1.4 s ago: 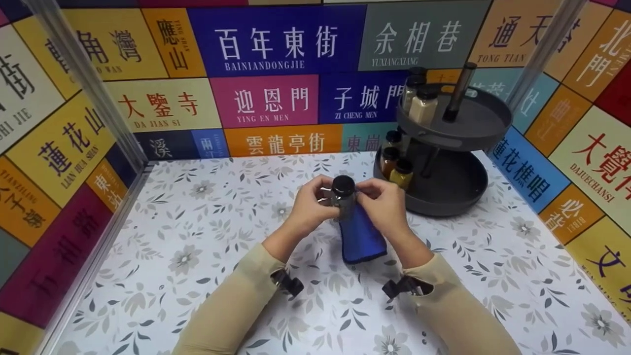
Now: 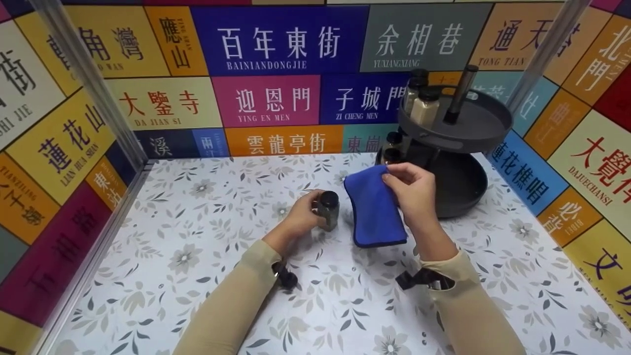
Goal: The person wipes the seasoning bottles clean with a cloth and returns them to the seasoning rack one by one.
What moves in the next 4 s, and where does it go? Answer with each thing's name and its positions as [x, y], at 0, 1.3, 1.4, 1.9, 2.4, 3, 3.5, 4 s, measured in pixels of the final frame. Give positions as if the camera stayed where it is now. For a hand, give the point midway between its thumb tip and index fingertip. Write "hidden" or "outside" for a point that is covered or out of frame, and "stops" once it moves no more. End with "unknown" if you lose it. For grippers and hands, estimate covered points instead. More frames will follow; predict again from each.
green seasoning bottle with black cap: [328, 210] [343, 196] [345, 197] stops
blue cloth: [376, 207] [358, 239] [359, 237] [372, 218] [362, 238] [365, 226] [357, 235] [365, 219]
left hand: [333, 205] [350, 193] stops
right hand: [389, 168] [360, 190] [362, 187] [377, 175] [364, 188] [369, 181] [362, 188] [372, 177]

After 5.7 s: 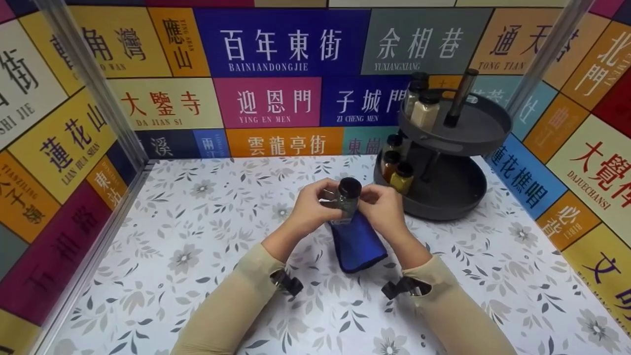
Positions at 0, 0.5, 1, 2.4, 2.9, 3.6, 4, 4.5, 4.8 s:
green seasoning bottle with black cap: [347, 200] [338, 200] [326, 209] [346, 206] stops
blue cloth: [358, 241] [374, 208] [382, 204] [367, 219] [364, 241] [366, 224] [361, 241] [368, 217] [365, 226]
left hand: [352, 197] [342, 199] [330, 207] [349, 202] stops
right hand: [361, 192] [392, 169] [401, 165] [375, 177] [363, 192] [370, 181] [360, 195] [378, 175] [369, 181]

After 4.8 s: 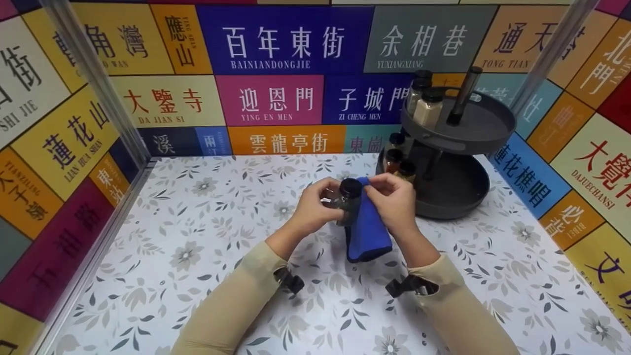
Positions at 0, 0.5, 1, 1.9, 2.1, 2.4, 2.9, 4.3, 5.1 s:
green seasoning bottle with black cap: [348, 201] [349, 202] [349, 205] [348, 202] [346, 199] [335, 186] [329, 183] stops
blue cloth: [367, 225] [368, 224] [371, 220] [370, 217] [362, 229] [359, 225] [351, 225] [348, 230] [355, 225]
left hand: [352, 197] [353, 197] [353, 200] [351, 197] [349, 194] [341, 182] [336, 180] [332, 174] [337, 179]

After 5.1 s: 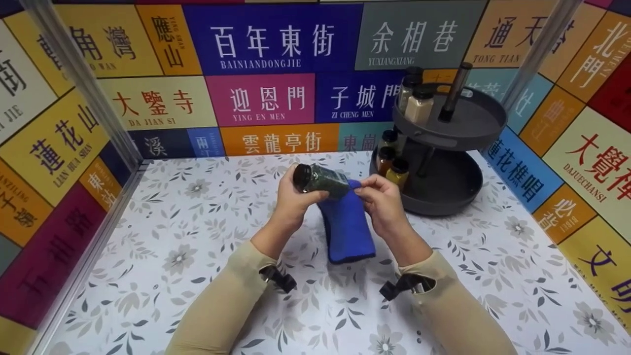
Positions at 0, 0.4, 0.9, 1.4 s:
blue cloth: [347, 225] [336, 231] [353, 239] [358, 240]
right hand: [364, 185] [355, 191] [373, 201] unknown

